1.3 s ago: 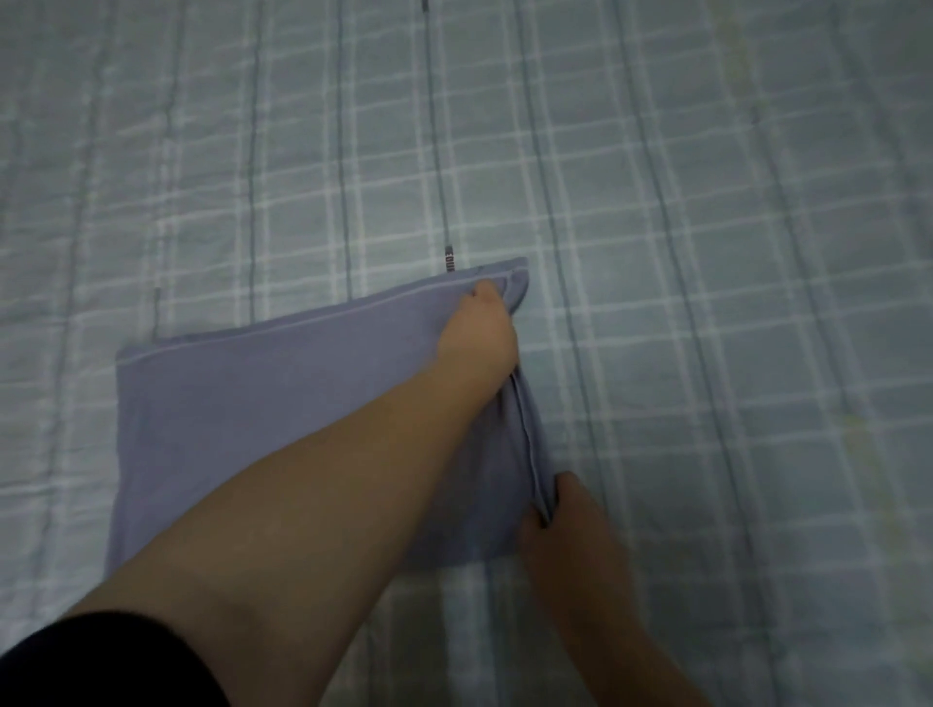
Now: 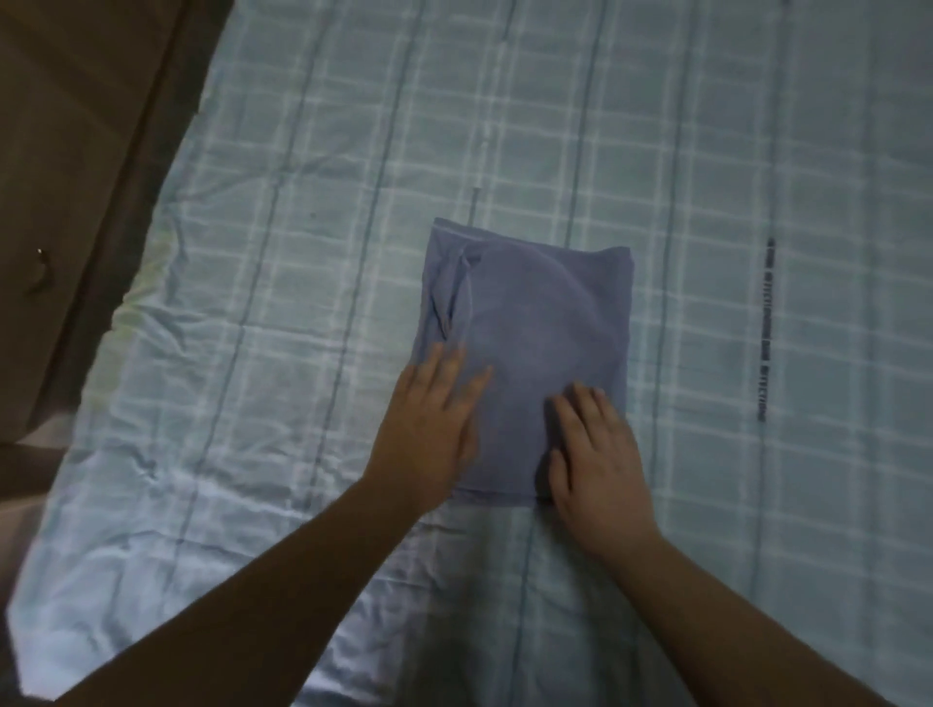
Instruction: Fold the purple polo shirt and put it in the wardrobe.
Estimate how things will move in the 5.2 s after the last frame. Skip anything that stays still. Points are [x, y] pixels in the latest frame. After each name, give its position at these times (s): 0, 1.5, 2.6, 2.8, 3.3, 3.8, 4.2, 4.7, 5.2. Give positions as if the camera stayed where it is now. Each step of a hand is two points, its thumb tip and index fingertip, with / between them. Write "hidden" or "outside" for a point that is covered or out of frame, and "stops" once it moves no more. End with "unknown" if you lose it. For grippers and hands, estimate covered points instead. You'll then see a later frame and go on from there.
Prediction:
purple polo shirt: [528, 364] [553, 532] [549, 454] [545, 454] [552, 458] [616, 584] hidden hidden hidden
left hand: [470, 420]/[478, 371] [434, 657]/[456, 621] [501, 467]/[499, 415] [494, 463]/[496, 415] [474, 443]/[446, 431] [455, 567]/[455, 513] unknown
right hand: [558, 450]/[561, 402] [678, 667]/[637, 627] [586, 475]/[598, 424] [586, 469]/[598, 418] [635, 478]/[648, 477] [766, 564]/[732, 513] unknown

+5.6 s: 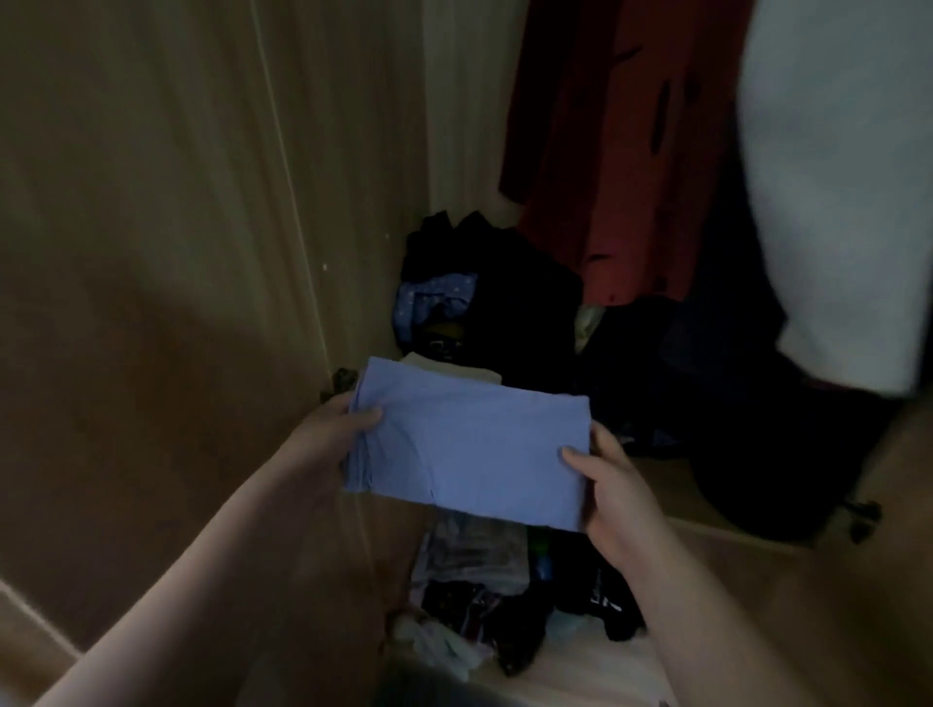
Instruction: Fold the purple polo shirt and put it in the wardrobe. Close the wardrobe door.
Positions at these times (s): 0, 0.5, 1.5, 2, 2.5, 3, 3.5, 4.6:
purple polo shirt: [469, 445] [444, 367] [450, 374] [438, 398] stops
wooden wardrobe door: [867, 583] [867, 583] [867, 583] [867, 583] [867, 583] outside [753, 406] [736, 402]
left hand: [387, 402]/[400, 400] [391, 334]/[384, 338] [429, 359]/[429, 353] [610, 516]/[605, 463] outside outside [558, 548]/[557, 483] [453, 556]/[455, 494]
right hand: [559, 446]/[564, 411] [499, 372]/[494, 362] [471, 383]/[485, 378] [688, 559]/[709, 504] outside outside [600, 616]/[630, 516] [522, 572]/[520, 502]

